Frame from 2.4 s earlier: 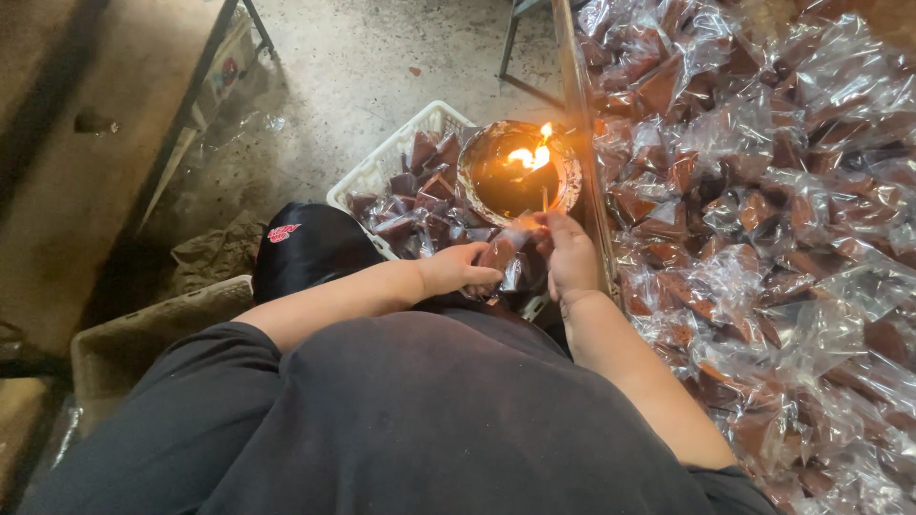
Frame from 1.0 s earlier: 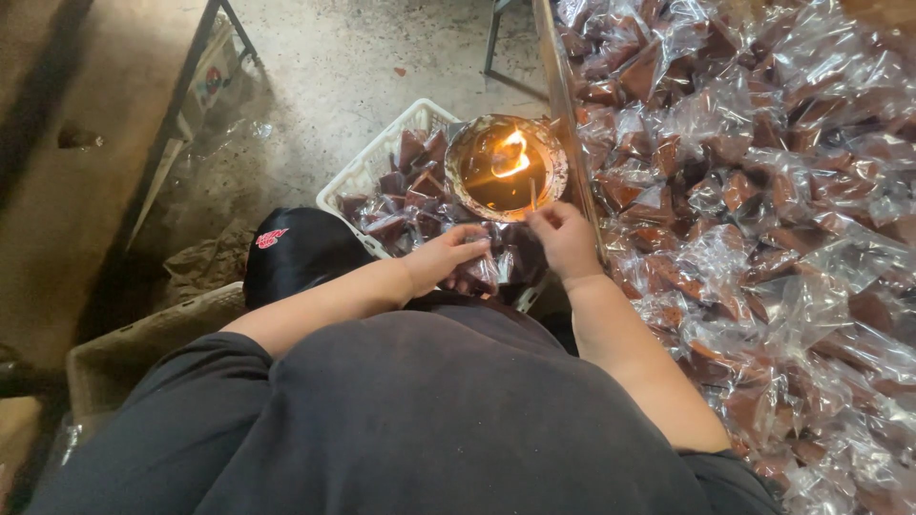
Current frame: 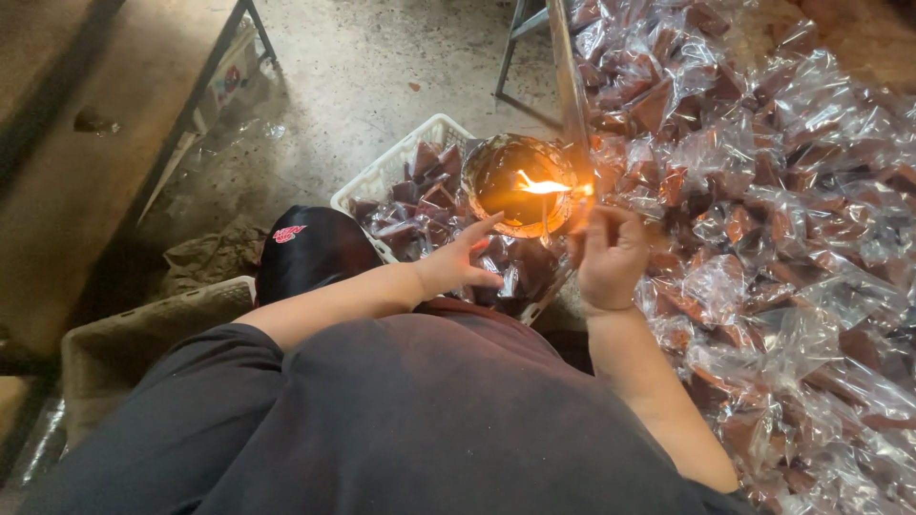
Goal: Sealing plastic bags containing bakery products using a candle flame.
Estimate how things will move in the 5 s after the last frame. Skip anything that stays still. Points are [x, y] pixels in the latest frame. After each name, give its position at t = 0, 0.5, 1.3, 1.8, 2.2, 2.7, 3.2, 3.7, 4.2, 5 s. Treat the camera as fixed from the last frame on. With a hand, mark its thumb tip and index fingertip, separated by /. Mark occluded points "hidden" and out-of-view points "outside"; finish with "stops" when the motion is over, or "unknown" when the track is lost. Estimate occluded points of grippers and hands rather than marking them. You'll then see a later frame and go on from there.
brown cake wedge in clear bag: [590, 229] [497, 280] [483, 266] [503, 254] [496, 234] [502, 254] [481, 269] hidden hidden hidden
brown cake wedge in clear bag: hidden hidden hidden hidden hidden hidden [634, 225] [615, 223] [500, 237] [502, 272]
left hand: [503, 295]/[502, 218] [495, 257]/[510, 258] [489, 244]/[480, 242] [504, 263]/[496, 260] [512, 217]/[510, 233] [504, 253]/[499, 234] [488, 256]/[469, 238] [504, 279]/[506, 238] [498, 254]/[493, 230] [507, 308]/[508, 263]
right hand: [596, 212]/[594, 216] [509, 253]/[520, 252] [505, 262]/[509, 257] [552, 220]/[554, 229] [564, 220]/[561, 222] [532, 229]/[529, 237] [621, 238]/[626, 222] [597, 221]/[634, 215] [535, 237]/[550, 218] [514, 244]/[521, 254]

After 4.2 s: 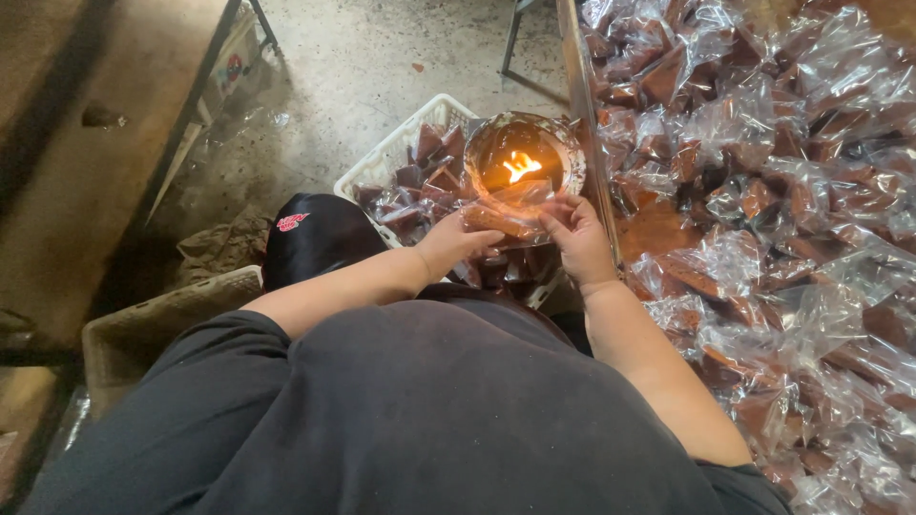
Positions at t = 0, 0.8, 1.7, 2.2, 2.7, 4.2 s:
brown cake wedge in clear bag: [507, 219] [510, 254] [520, 236] [505, 255] [499, 234] [504, 261]
left hand: [505, 236]/[500, 211] [515, 291]/[516, 245] [533, 252]/[521, 264] [509, 240]/[509, 226] [491, 215]/[494, 210] [510, 244]/[516, 228]
right hand: [543, 217]/[558, 197] [521, 225]/[529, 236] [541, 205]/[536, 210] [524, 225]/[533, 232] [508, 241]/[516, 220] [513, 236]/[525, 246]

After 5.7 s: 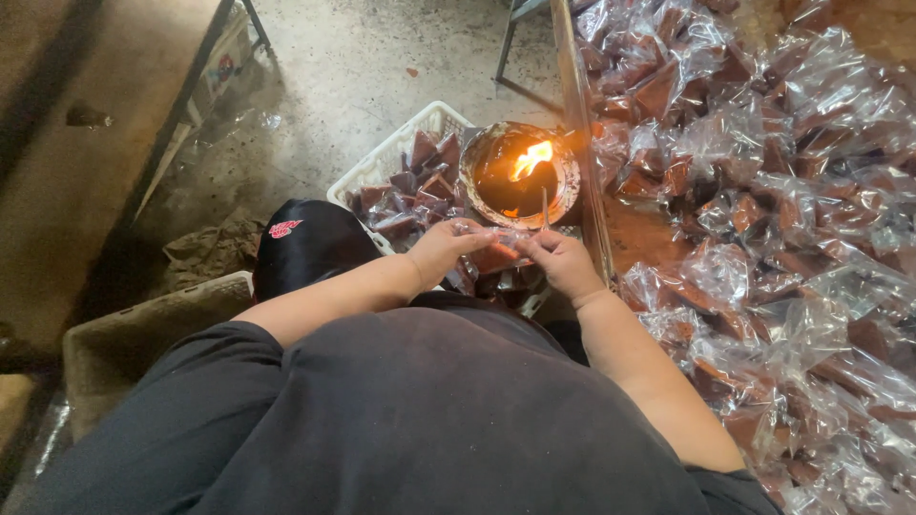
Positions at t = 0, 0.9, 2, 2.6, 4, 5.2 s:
brown cake wedge in clear bag: [495, 252] [506, 221] [436, 236] hidden hidden hidden
brown cake wedge in clear bag: hidden hidden hidden hidden [781, 194] [491, 256]
left hand: [488, 236]/[484, 234] [521, 220]/[526, 228] [444, 224]/[420, 210] [324, 235]/[296, 214] [328, 232]/[302, 209] [485, 240]/[480, 239]
right hand: [519, 243]/[519, 246] [569, 209]/[570, 201] [535, 229]/[536, 235] [699, 163]/[729, 152] [762, 193]/[755, 226] [517, 253]/[520, 256]

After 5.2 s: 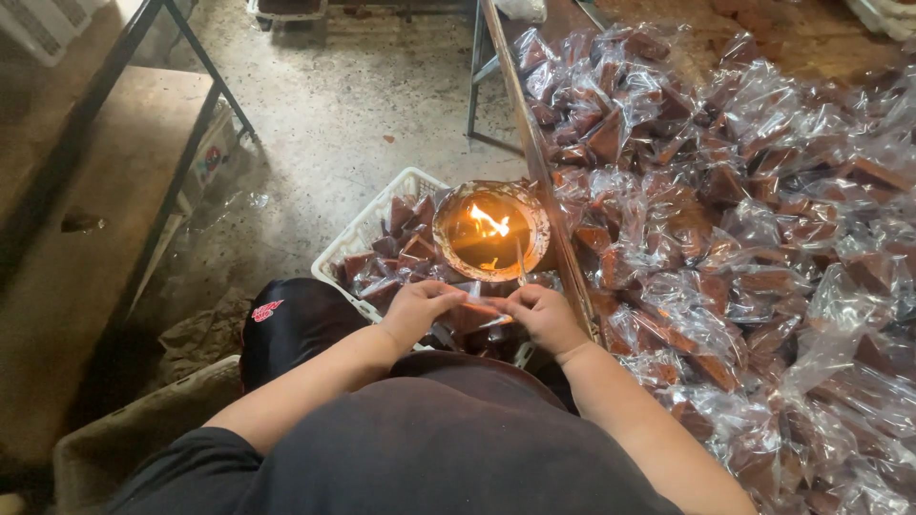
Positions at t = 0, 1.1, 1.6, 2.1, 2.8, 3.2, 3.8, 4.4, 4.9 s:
brown cake wedge in clear bag: [474, 310] [481, 307] [470, 283] [488, 308] [429, 300] hidden hidden hidden hidden
brown cake wedge in clear bag: hidden hidden hidden hidden [614, 256] [591, 265] [471, 305] [462, 310] [478, 291]
left hand: [465, 296]/[461, 295] [491, 324]/[492, 327] [474, 278]/[483, 294] [487, 314]/[493, 301] [443, 306]/[423, 291] [464, 306]/[474, 297] [459, 313]/[449, 276] [451, 294]/[447, 283] [487, 304]/[488, 303]
right hand: [498, 305]/[502, 307] [505, 276]/[505, 256] [533, 265]/[526, 263] [505, 278]/[502, 286] [598, 278]/[628, 243] [609, 253]/[599, 246] [522, 274]/[540, 251] [494, 292]/[500, 308] [547, 259]/[547, 262]

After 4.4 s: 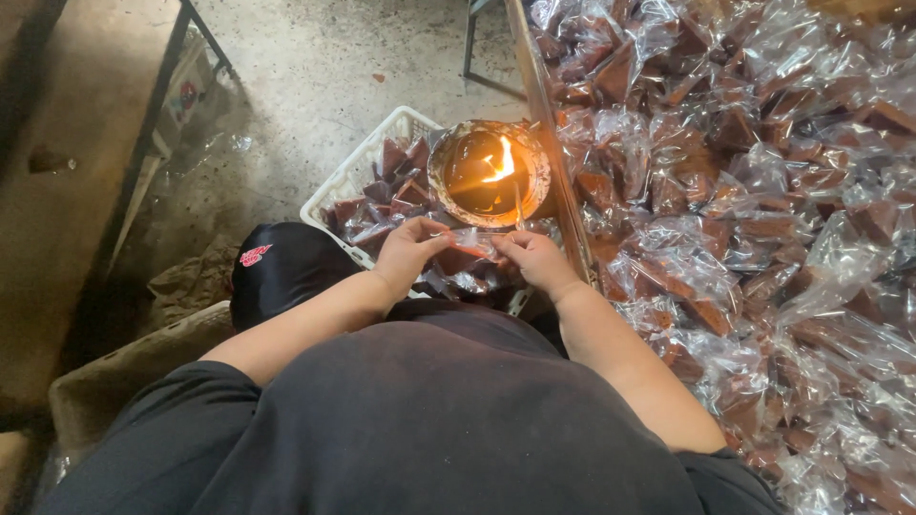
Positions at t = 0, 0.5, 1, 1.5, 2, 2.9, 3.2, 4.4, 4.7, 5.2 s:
brown cake wedge in clear bag: [461, 256] [478, 237] [486, 244] [478, 273] hidden hidden hidden hidden hidden hidden
brown cake wedge in clear bag: [594, 186] [594, 186] [594, 186] [594, 186] [600, 191] [477, 258] [470, 262] [460, 232] [458, 233] [453, 229]
left hand: [450, 239]/[446, 228] [487, 250]/[487, 249] [497, 252]/[499, 254] [482, 263]/[478, 248] [452, 254]/[444, 246] [471, 251]/[468, 239] [465, 247]/[464, 227] [460, 241]/[456, 221] [460, 238]/[456, 224] [463, 245]/[456, 222]
right hand: [494, 238]/[500, 254] [551, 204]/[550, 207] [511, 216]/[503, 217] [481, 251]/[493, 251] [565, 214]/[582, 216] [498, 240]/[494, 243] [486, 251]/[492, 248] [491, 235]/[491, 237] [484, 250]/[488, 241] [488, 244]/[494, 245]

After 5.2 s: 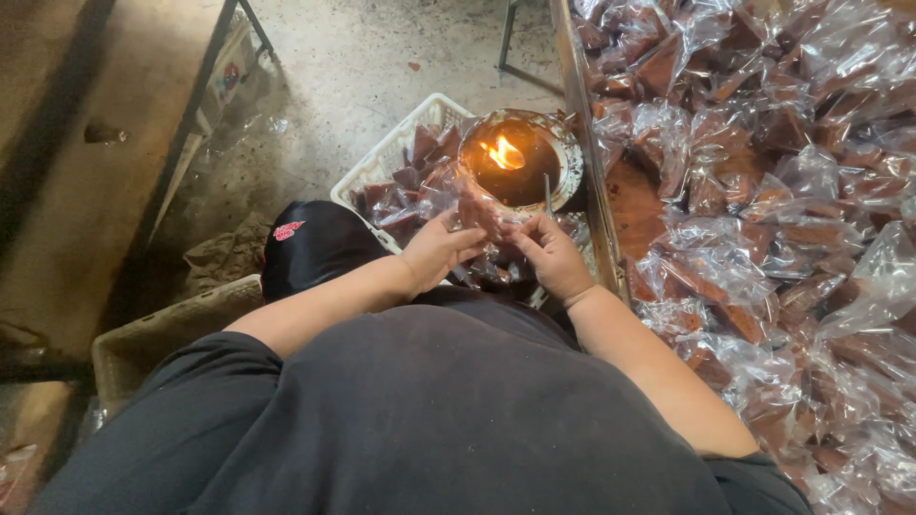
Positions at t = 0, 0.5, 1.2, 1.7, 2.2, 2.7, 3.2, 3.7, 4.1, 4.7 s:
brown cake wedge in clear bag: [479, 215] [470, 223] [495, 248] [491, 241] [504, 220] [516, 229] [492, 256] [471, 238] hidden hidden
brown cake wedge in clear bag: hidden hidden hidden hidden hidden hidden hidden [712, 193] [705, 192] [497, 249]
left hand: [488, 232]/[483, 209] [506, 251]/[502, 233] [485, 233]/[477, 233] [473, 216]/[469, 219] [514, 226]/[514, 233] [516, 237]/[516, 246] [501, 247]/[496, 228] [470, 234]/[459, 219] [468, 236]/[464, 226] [507, 264]/[515, 234]
right hand: [514, 232]/[519, 234] [497, 256]/[488, 231] [536, 218]/[550, 184] [520, 234]/[520, 238] [580, 194]/[579, 201] [529, 207]/[524, 207] [510, 230]/[518, 239] [671, 217]/[720, 182] [684, 194]/[707, 198] [510, 241]/[517, 193]

